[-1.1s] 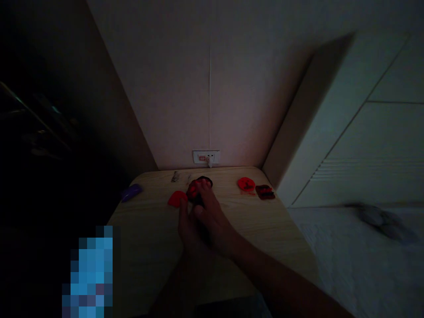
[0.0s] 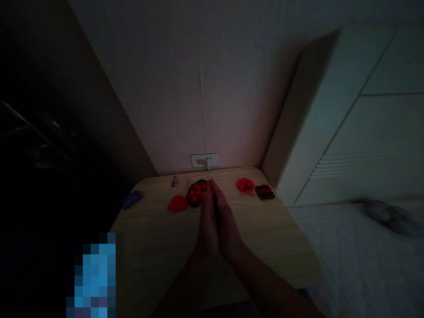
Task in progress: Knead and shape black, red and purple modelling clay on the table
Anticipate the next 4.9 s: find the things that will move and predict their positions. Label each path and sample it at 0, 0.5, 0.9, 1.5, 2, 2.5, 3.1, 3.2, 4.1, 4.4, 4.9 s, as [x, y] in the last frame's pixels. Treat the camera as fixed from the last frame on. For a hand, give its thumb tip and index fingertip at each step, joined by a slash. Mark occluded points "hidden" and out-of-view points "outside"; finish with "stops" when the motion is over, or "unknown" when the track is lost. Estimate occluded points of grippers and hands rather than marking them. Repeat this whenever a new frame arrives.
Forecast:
black clay disc: [216, 210] hidden hidden hidden [201, 224] [230, 211] [233, 189] [234, 189] [237, 189] [233, 193] [225, 200]
black clay with red lumps: [195, 193] [195, 193] [195, 193] [195, 193] [195, 193] [195, 193] [201, 192] [200, 193] [216, 196] [215, 198] [212, 204]
left hand: [205, 192]/[212, 180] [198, 198]/[206, 182] [198, 204]/[197, 186] [197, 206]/[204, 190] [167, 203]/[191, 185] [172, 203]/[180, 194] [203, 190]/[200, 178] [203, 191]/[201, 178] [211, 186]/[218, 182] [213, 191]/[215, 186] [211, 188]/[221, 187]
right hand: [221, 197]/[213, 180] [217, 203]/[210, 182] [202, 202]/[205, 181] [196, 205]/[203, 182] [225, 201]/[223, 194] [234, 210]/[239, 212] [238, 184]/[240, 185] [239, 184]/[239, 186] [244, 183]/[242, 184] [240, 187]/[240, 187] [231, 195]/[234, 193]

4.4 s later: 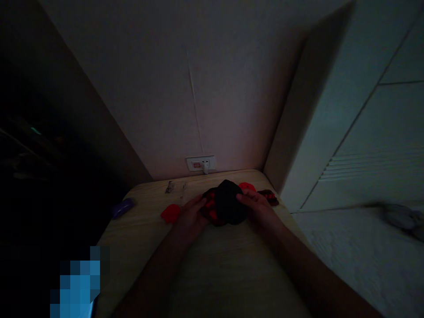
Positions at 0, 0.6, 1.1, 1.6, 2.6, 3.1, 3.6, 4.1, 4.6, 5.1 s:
black clay disc: [231, 201] [222, 209] [221, 211] [222, 209] [221, 209] [223, 206] [227, 214] [231, 225] [231, 230] [227, 227]
left hand: [209, 199]/[211, 192] [207, 196]/[218, 195] [213, 198]/[220, 199] [222, 211]/[220, 194] [222, 209]/[218, 194] [221, 205]/[219, 195] [222, 204]/[224, 203] [226, 207]/[229, 213] [226, 206]/[230, 211] [221, 204]/[225, 208]
right hand: [237, 195]/[238, 195] [228, 204]/[231, 202] [226, 208]/[229, 205] [228, 205]/[232, 200] [228, 202]/[234, 195] [229, 201]/[232, 208] [229, 202]/[231, 208] [228, 203]/[228, 206] [227, 202]/[225, 208] [225, 202]/[231, 216]

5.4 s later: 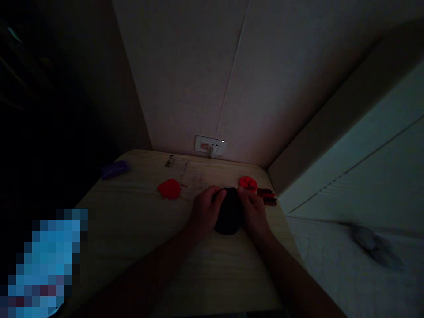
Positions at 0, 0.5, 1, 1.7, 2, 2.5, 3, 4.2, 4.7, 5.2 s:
left hand: [225, 190]/[225, 198] [223, 187]/[222, 195] [230, 195]/[229, 200] [224, 189]/[225, 196] [224, 188]/[226, 192] [224, 190]/[227, 195] [232, 197]/[232, 194] [229, 193]/[226, 196] [225, 190]/[225, 196] [226, 190]/[226, 197]
right hand: [239, 188]/[239, 205] [234, 192]/[238, 207] [234, 192]/[232, 202] [237, 190]/[237, 206] [240, 188]/[238, 203] [239, 188]/[236, 201] [236, 190]/[238, 208] [235, 191]/[231, 197] [241, 187]/[241, 205] [234, 190]/[233, 202]

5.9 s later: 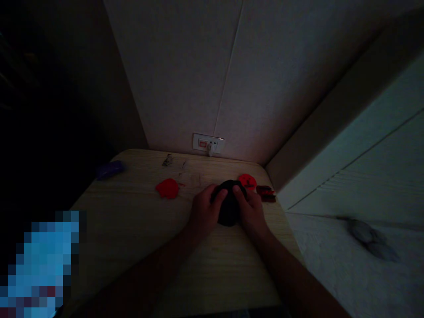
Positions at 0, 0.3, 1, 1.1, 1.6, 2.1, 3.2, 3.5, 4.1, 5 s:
black clay disc: [229, 203] [229, 202] [228, 206] [228, 208] [227, 202] [226, 198] [229, 199] [229, 201] [230, 206] [228, 193]
left hand: [226, 189]/[225, 194] [221, 185]/[222, 197] [224, 188]/[225, 196] [224, 189]/[226, 197] [223, 186]/[222, 190] [220, 186]/[221, 189] [216, 184]/[219, 197] [220, 186]/[220, 199] [227, 190]/[227, 197] [226, 188]/[225, 189]
right hand: [234, 187]/[230, 195] [238, 186]/[236, 202] [237, 187]/[235, 201] [232, 189]/[232, 199] [227, 192]/[227, 200] [225, 194]/[224, 195] [242, 183]/[241, 201] [241, 185]/[238, 201] [236, 186]/[236, 202] [231, 189]/[229, 193]

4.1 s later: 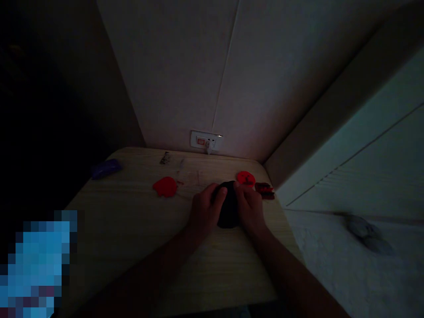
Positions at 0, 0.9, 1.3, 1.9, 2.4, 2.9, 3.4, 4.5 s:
black clay disc: [229, 204] [227, 190] [226, 188] [228, 188] [228, 191] [224, 192] [225, 194] [227, 185]
left hand: [225, 188]/[226, 195] [224, 185]/[224, 186] [223, 184]/[223, 185] [218, 181]/[220, 190] [218, 181]/[221, 194] [213, 180]/[217, 192] [211, 180]/[216, 193] [223, 182]/[222, 185]
right hand: [235, 184]/[234, 200] [229, 186]/[227, 190] [226, 189]/[226, 192] [240, 179]/[230, 192] [244, 178]/[236, 196] [230, 185]/[227, 201] [238, 182]/[230, 200] [224, 189]/[224, 194]

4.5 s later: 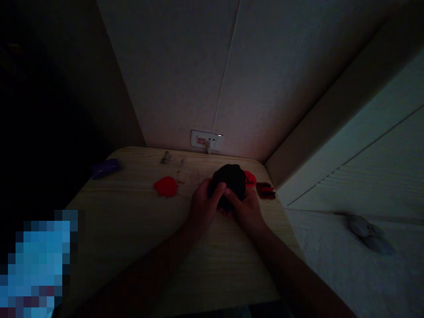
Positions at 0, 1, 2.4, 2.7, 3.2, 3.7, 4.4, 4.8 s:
black clay disc: [228, 185] [226, 181] [220, 188] [222, 191] [222, 189] [223, 191] [230, 187] [200, 188]
left hand: [224, 182]/[223, 184] [220, 180]/[220, 186] [207, 176]/[210, 185] [210, 178]/[213, 187] [207, 177]/[211, 187] [206, 177]/[212, 190] [205, 175]/[208, 166] [185, 167]/[208, 165]
right hand: [225, 189]/[225, 194] [219, 199]/[226, 193] [228, 191]/[227, 208] [232, 187]/[230, 203] [225, 194]/[225, 205] [233, 185]/[233, 201] [230, 187]/[233, 199] [215, 161]/[211, 181]

